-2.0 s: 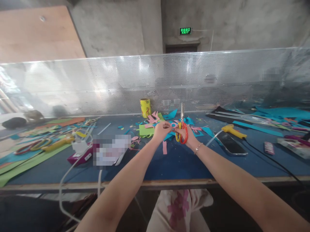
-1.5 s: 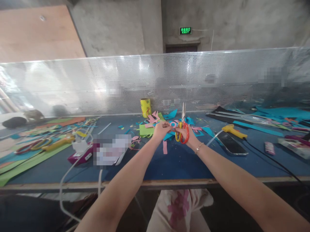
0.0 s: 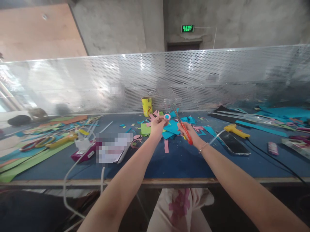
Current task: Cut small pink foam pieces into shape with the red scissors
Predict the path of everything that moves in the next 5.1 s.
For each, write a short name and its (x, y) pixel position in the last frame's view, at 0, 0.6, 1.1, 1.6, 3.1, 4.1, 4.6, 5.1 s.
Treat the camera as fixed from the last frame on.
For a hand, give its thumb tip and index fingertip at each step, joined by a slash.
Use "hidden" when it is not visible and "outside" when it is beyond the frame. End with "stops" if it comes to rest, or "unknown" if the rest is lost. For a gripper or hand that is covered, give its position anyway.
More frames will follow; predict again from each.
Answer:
small pink foam ring piece: (167, 117) (165, 115) (166, 115) (166, 115) (167, 116) (174, 120) stops
left hand: (169, 118)/(166, 119) (168, 116)/(164, 119) (168, 117)/(165, 119) (167, 117)/(165, 119) (167, 119)/(164, 118) (174, 121)/(170, 123) (176, 123)/(172, 124) (177, 122)/(172, 125)
right hand: (175, 125)/(179, 128) (173, 128)/(176, 135) stops

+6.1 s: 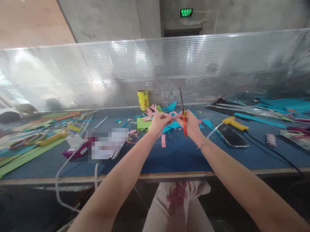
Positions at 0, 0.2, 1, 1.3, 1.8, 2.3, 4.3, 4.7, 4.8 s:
small pink foam ring piece: (173, 114) (173, 114) (173, 114) (173, 114) (174, 115) (175, 116) (174, 119) stops

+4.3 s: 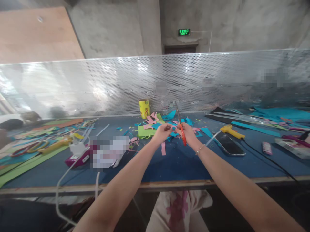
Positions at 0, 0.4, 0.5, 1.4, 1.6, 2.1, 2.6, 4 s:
red and yellow handled scissors: (181, 125) (182, 123) (181, 125) (181, 128) (179, 130) (176, 131) (177, 132) (177, 129)
small pink foam ring piece: (173, 128) (174, 129) (173, 129) (166, 123) (166, 121) stops
left hand: (175, 129)/(174, 129) (175, 129)/(173, 128) (176, 129)/(171, 127) (169, 124)/(165, 122) (168, 121)/(165, 122) stops
right hand: (172, 129)/(176, 127) (173, 127)/(177, 126) (173, 128)/(177, 125) (173, 129)/(178, 131) (171, 130)/(177, 135) (167, 132)/(175, 138) (170, 130)/(174, 137) (170, 129)/(176, 136)

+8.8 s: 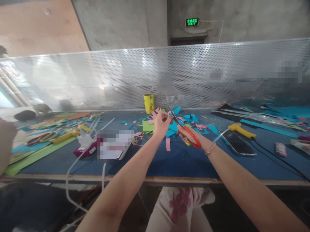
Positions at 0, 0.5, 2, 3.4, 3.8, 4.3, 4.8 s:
red and yellow handled scissors: (182, 126) (183, 126) (183, 126) (188, 122) (182, 127) stops
small pink foam ring piece: (170, 114) (170, 115) (169, 113) (174, 119) (168, 114) stops
left hand: (172, 115)/(168, 117) (173, 116)/(171, 118) (171, 115)/(165, 115) (177, 119)/(175, 121) (170, 114)/(168, 115) stops
right hand: (175, 126)/(178, 134) (175, 126)/(179, 133) (173, 127)/(182, 135) (179, 124)/(184, 127) (175, 127)/(181, 133) stops

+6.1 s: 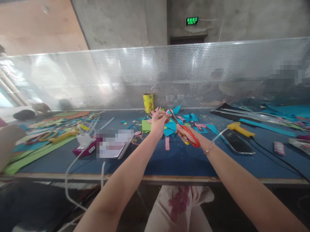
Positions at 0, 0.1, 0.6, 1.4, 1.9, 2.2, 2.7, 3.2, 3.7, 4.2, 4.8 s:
red and yellow handled scissors: (182, 126) (182, 126) (182, 126) (184, 124) (185, 123) (189, 119) (189, 119) (189, 119) (191, 117) (184, 121) (181, 126)
small pink foam ring piece: (169, 112) (169, 112) (169, 112) (169, 113) (172, 114) (178, 119) (179, 119) (179, 120) (180, 119) (172, 115) (169, 113)
left hand: (171, 113)/(166, 115) (172, 114)/(167, 115) (172, 113)/(168, 114) (171, 113)/(167, 114) (172, 114)/(170, 116) (179, 120)/(176, 121) (180, 121)/(177, 122) (179, 121)/(177, 122) (181, 121)/(177, 123) (174, 117)/(171, 117) (172, 115)/(169, 116)

